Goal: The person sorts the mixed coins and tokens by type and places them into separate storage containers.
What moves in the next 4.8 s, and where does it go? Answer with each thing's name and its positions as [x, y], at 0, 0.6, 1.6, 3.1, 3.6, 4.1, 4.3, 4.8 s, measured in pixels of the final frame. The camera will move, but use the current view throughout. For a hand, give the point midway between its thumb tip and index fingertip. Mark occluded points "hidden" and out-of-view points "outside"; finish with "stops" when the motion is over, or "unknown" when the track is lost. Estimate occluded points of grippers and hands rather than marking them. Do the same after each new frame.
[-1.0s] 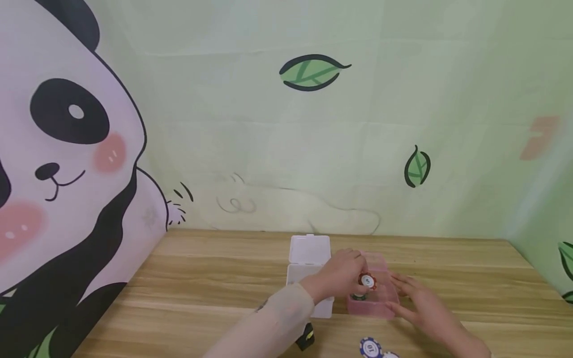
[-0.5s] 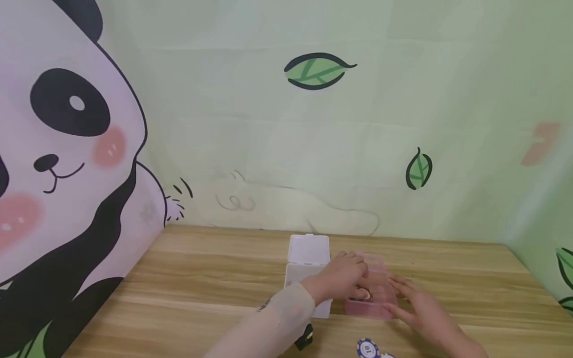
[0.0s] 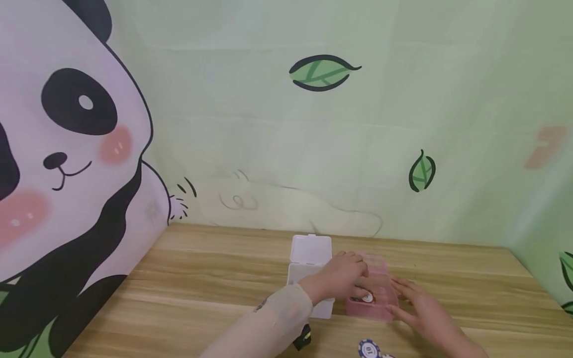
left hand: [357, 278] [356, 283] [362, 339] unknown

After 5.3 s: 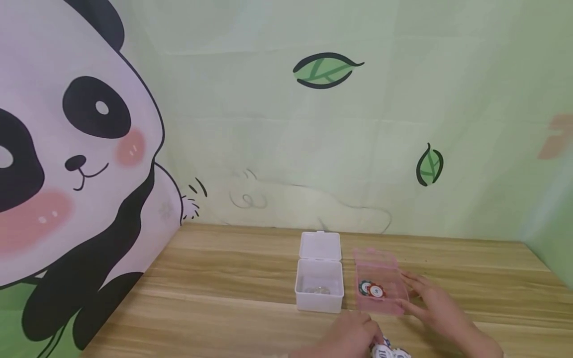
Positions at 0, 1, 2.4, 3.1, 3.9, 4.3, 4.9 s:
white 100 poker chip: [381, 353] [373, 296] [367, 294] stops
left hand: [369, 335] [361, 287] [361, 275] [368, 283] [373, 306] [373, 314] [372, 325]

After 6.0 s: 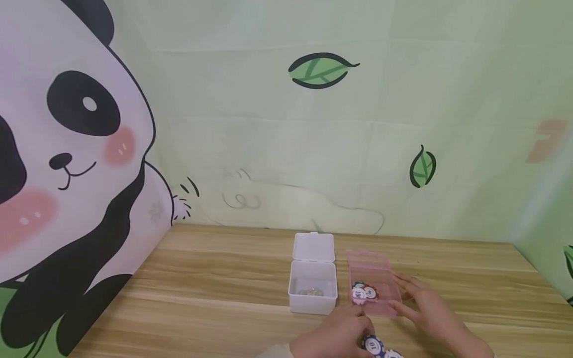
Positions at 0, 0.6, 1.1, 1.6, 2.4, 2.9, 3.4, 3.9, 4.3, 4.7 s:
blue-rimmed poker chip: [373, 345] [373, 345] [372, 345] [373, 340] [374, 326] [369, 303] [370, 288] [367, 292] [373, 305] [373, 305]
left hand: [363, 336] [363, 336] [361, 336] [362, 331] [363, 315] [358, 294] [357, 280] [357, 277] [357, 276] [360, 282]

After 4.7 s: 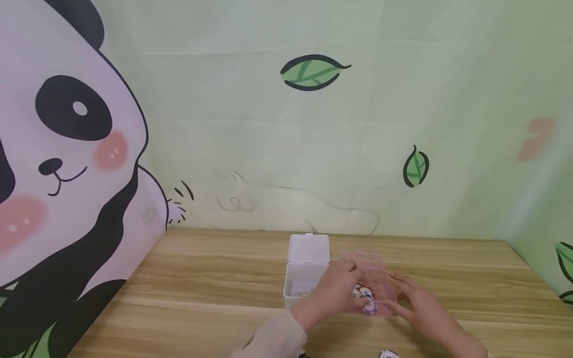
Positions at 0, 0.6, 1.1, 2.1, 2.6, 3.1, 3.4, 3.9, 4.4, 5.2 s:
white 1000 poker chip: [389, 355] [389, 355] [389, 355] [389, 355] [389, 356] [390, 357] outside [391, 357] [390, 355] [386, 342]
left hand: [356, 283] [362, 294] [367, 311] [374, 335] [375, 342] [378, 344] [378, 345] [376, 343] [377, 342] [375, 331]

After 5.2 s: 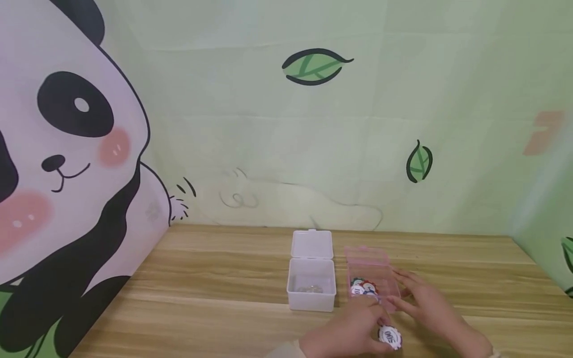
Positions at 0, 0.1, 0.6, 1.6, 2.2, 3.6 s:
white 1000 poker chip: [389, 337] [390, 335] [382, 315] [372, 282] [373, 285] [378, 285]
left hand: [379, 326] [379, 323] [370, 304] [360, 274] [361, 271] [349, 270]

